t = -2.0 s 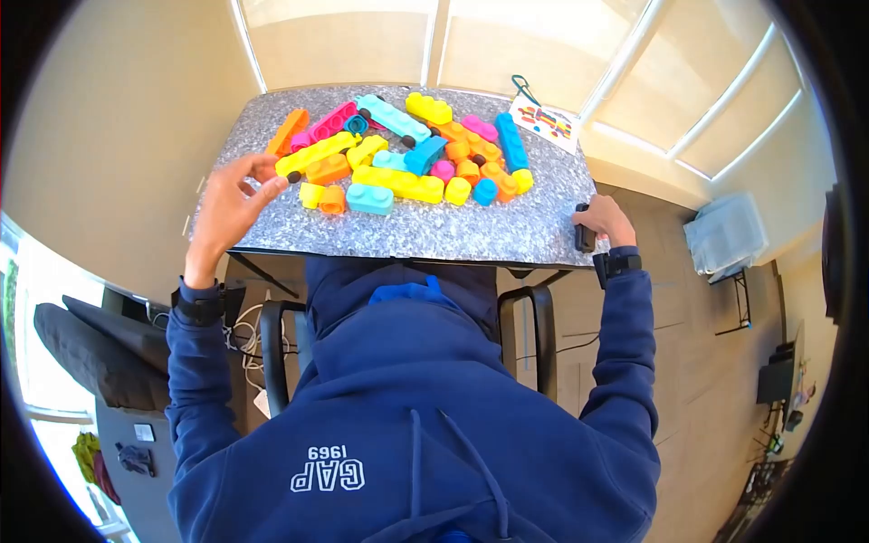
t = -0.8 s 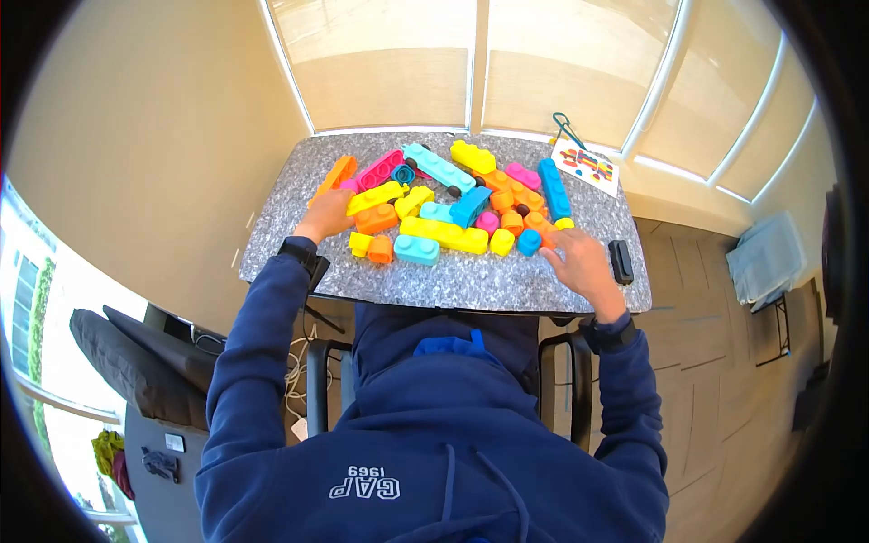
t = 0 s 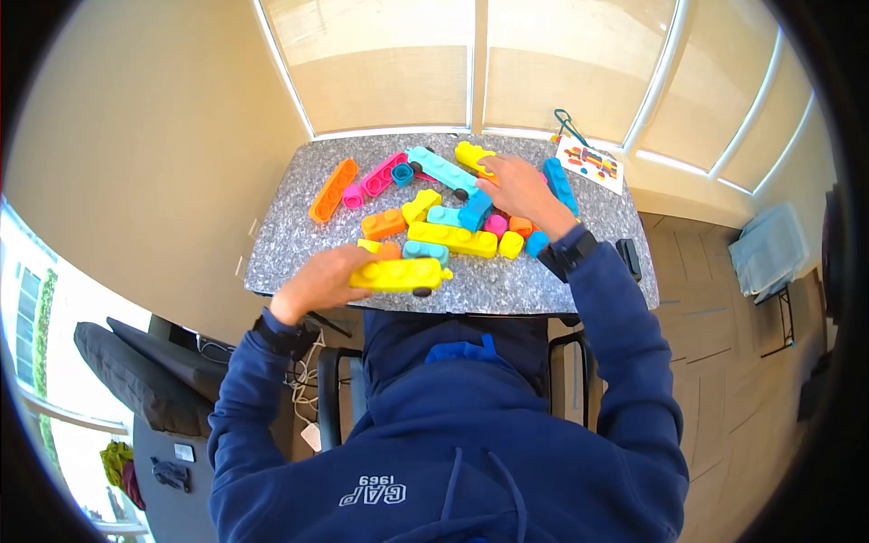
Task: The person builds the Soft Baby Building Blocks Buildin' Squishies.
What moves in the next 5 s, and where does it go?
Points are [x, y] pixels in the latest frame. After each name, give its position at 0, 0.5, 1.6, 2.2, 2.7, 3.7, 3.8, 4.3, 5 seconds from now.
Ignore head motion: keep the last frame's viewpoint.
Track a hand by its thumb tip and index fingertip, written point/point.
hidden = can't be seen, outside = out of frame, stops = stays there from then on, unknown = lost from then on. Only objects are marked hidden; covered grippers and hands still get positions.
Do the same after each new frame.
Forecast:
yellow wheeled train base: [396, 276] [405, 278] [389, 269] [386, 273] [374, 266] stops
light blue wheeled train base: [443, 171] [436, 166] [474, 246] [472, 272] [461, 265] stops
left hand: [365, 286]/[373, 253] [380, 291]/[387, 263] [370, 283]/[373, 253] [368, 289]/[370, 257] [355, 283]/[356, 251] stops
right hand: [480, 179]/[485, 164] [446, 182]/[446, 158] [496, 267]/[483, 223] [493, 286]/[477, 253] [480, 281]/[470, 248] [511, 262]/[509, 238] [512, 262]/[510, 238] [510, 262]/[507, 241] [505, 269]/[501, 248]

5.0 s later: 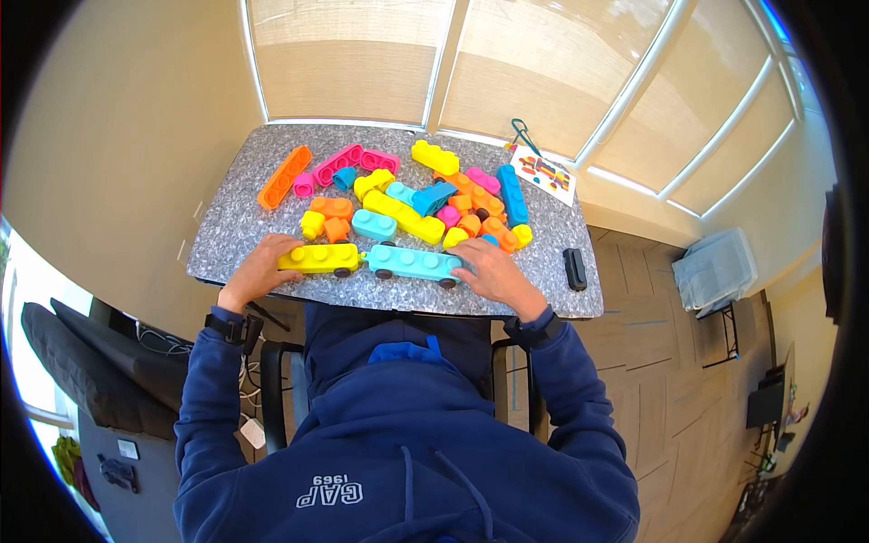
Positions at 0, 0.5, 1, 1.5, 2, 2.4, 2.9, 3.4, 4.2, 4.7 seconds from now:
yellow wheeled train base: [318, 258] [319, 258] [318, 257] [319, 256] [320, 250] [319, 246] [320, 243] [317, 244] [311, 251] [295, 249]
light blue wheeled train base: [414, 265] [414, 264] [415, 263] [415, 259] [415, 254] [412, 252] [418, 253] [418, 253] [418, 253] [405, 249]
left hand: [297, 276]/[300, 243] [298, 276]/[300, 243] [297, 276]/[300, 242] [300, 274]/[300, 241] [302, 267]/[301, 235] [302, 261]/[299, 230] [305, 259]/[300, 230] [300, 260]/[295, 229] [290, 264]/[295, 235] [365, 275]/[373, 241]
right hand: [455, 269]/[452, 248] [454, 269]/[453, 252] [454, 267]/[454, 251] [454, 264]/[455, 248] [452, 257]/[456, 242] [453, 248]/[461, 238] outside/[625, 460] outside/[654, 463] [502, 195]/[500, 187] [478, 198]/[481, 176]

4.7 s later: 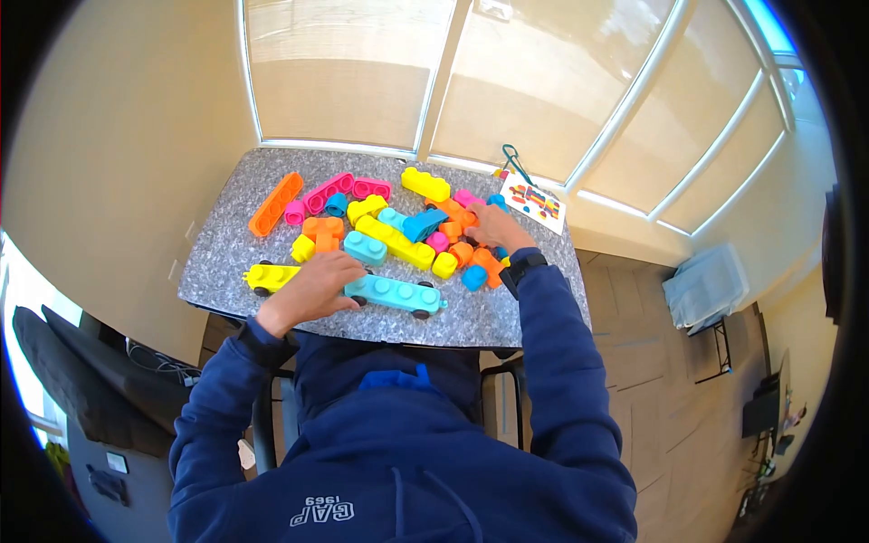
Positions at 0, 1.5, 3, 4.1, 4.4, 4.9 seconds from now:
orange wheeled train base: [458, 214] [494, 211] [510, 314] stops
blue three-stud block: [424, 224] [424, 224] [424, 224] [430, 224] [432, 234] [486, 269]
left hand: [354, 307]/[363, 274] [376, 301]/[383, 271] [373, 299]/[381, 270] [379, 267]/[382, 239] [423, 251]/[413, 220] [457, 278]/[457, 249]
right hand: [468, 229]/[471, 207] [513, 226]/[513, 200] [527, 280]/[529, 261] [441, 230]/[431, 211] [448, 243]/[443, 223] [498, 281]/[500, 249]

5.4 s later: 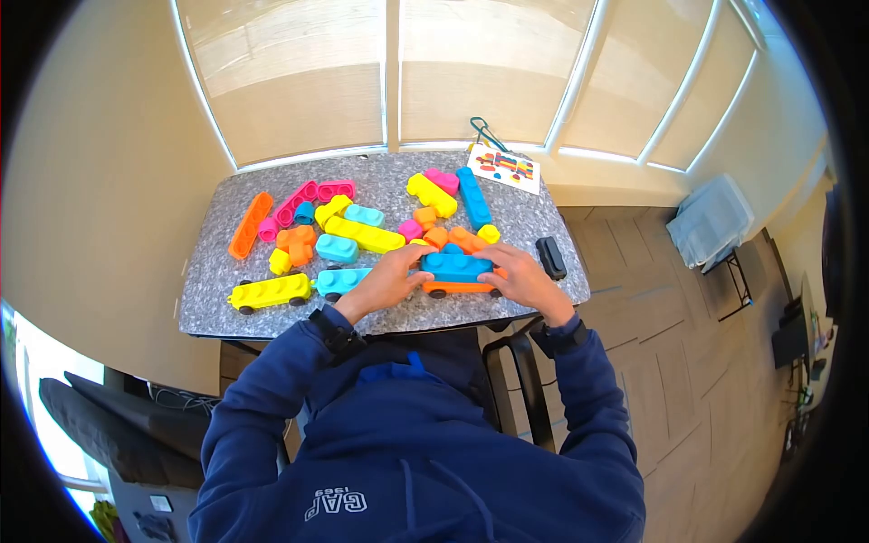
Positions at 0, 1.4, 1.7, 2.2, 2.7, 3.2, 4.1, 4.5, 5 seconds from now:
small yellow single-stud block: [487, 235] [487, 235] [486, 235] [504, 226] [507, 268] [506, 271] [504, 278] stops
orange two-stud block: [468, 240] [468, 240] [468, 240] [468, 240] [468, 240] [468, 240] [462, 244] [463, 236] [498, 227]
left hand: [429, 274]/[437, 249] [438, 278]/[438, 256] [437, 278]/[438, 256] [437, 279]/[437, 256] [437, 279]/[438, 256] [437, 279]/[438, 255] [297, 225]/[297, 214] [281, 239]/[282, 228] [288, 241]/[284, 231]
right hand: [483, 277]/[477, 253] [492, 255]/[487, 238] [487, 226]/[495, 222] [507, 222]/[512, 215] [514, 265]/[512, 253] [510, 267]/[509, 255] [468, 245]/[476, 230] [470, 245]/[473, 235] [506, 237]/[498, 213]

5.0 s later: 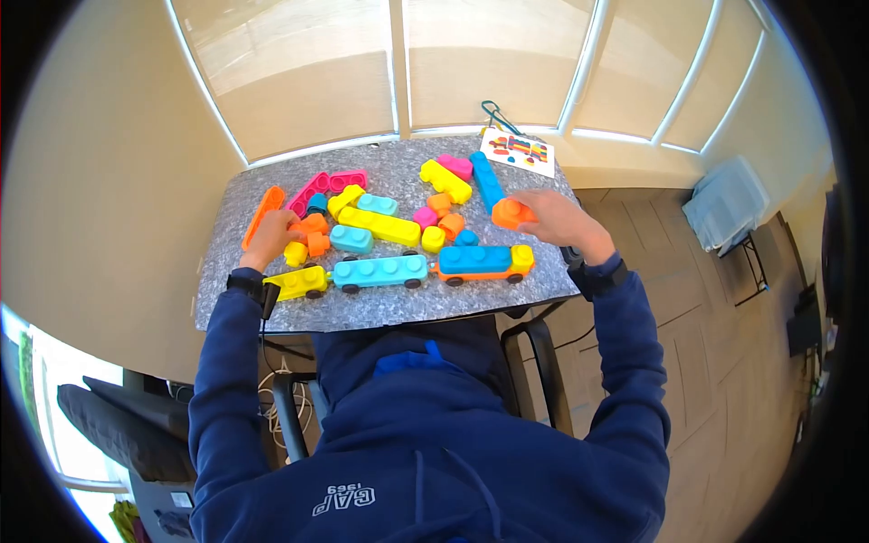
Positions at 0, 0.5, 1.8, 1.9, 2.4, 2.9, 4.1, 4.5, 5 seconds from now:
orange two-stud block: [513, 213] [510, 249] stops
orange two-stud block: [308, 227] [333, 213] [471, 255] [471, 255] [460, 264] [427, 265] stops
long orange block: [262, 213] [262, 213] [262, 213] [262, 213] [262, 213] hidden [321, 231] [359, 235] [367, 245]
left hand: [301, 234]/[297, 224] [322, 218]/[319, 199] [471, 253]/[470, 235] [473, 255]/[470, 237] [474, 254]/[470, 240] [301, 183]/[291, 177] [294, 250]/[282, 237] [336, 261]/[326, 233] [340, 259]/[337, 227]
right hand: [522, 223]/[512, 198] [525, 260]/[509, 235] [523, 262]/[504, 230] [523, 261]/[504, 230] [522, 263]/[506, 233] [523, 261]/[510, 233] [405, 217]/[404, 194] [402, 216]/[399, 204] [410, 251]/[406, 221]

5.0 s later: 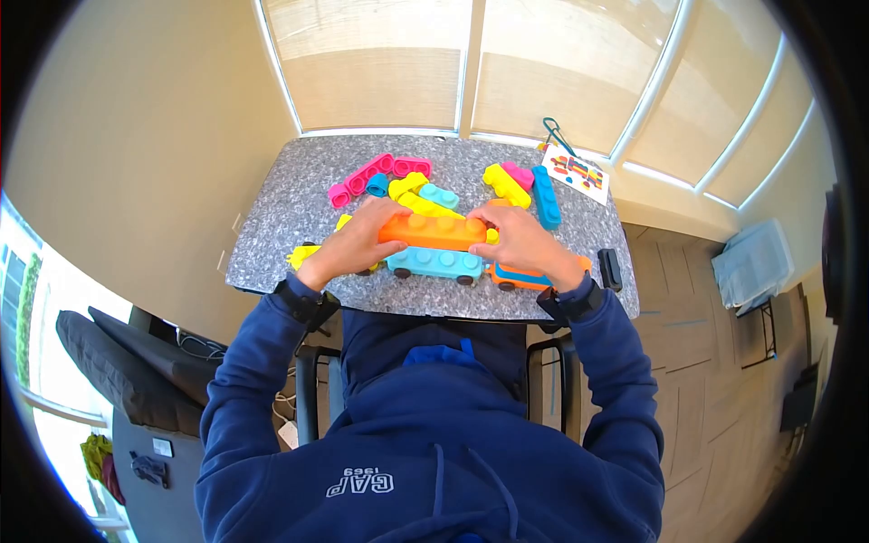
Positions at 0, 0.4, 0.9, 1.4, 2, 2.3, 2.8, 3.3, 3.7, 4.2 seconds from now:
long orange block: [433, 232] [436, 250] stops
pink three-stud block: [368, 174] [368, 174] [368, 174] [368, 174] [370, 173] [365, 158] [328, 197] [341, 247] [347, 251] [348, 250]
left hand: [402, 241]/[407, 209] [405, 259]/[413, 229] [410, 254]/[413, 232] [394, 220]/[393, 208] [362, 173]/[348, 179] [356, 159]/[346, 161] [313, 216]/[315, 186] [323, 262]/[325, 236] [337, 256]/[339, 234] [341, 251]/[346, 234]
right hand: [473, 247]/[474, 218] [476, 265]/[477, 240] [476, 269]/[482, 252] [471, 270]/[481, 254] [472, 269]/[482, 253] [473, 269]/[482, 252] [474, 264]/[480, 238] [534, 278]/[534, 252] [539, 280]/[541, 255] [541, 279]/[543, 258]

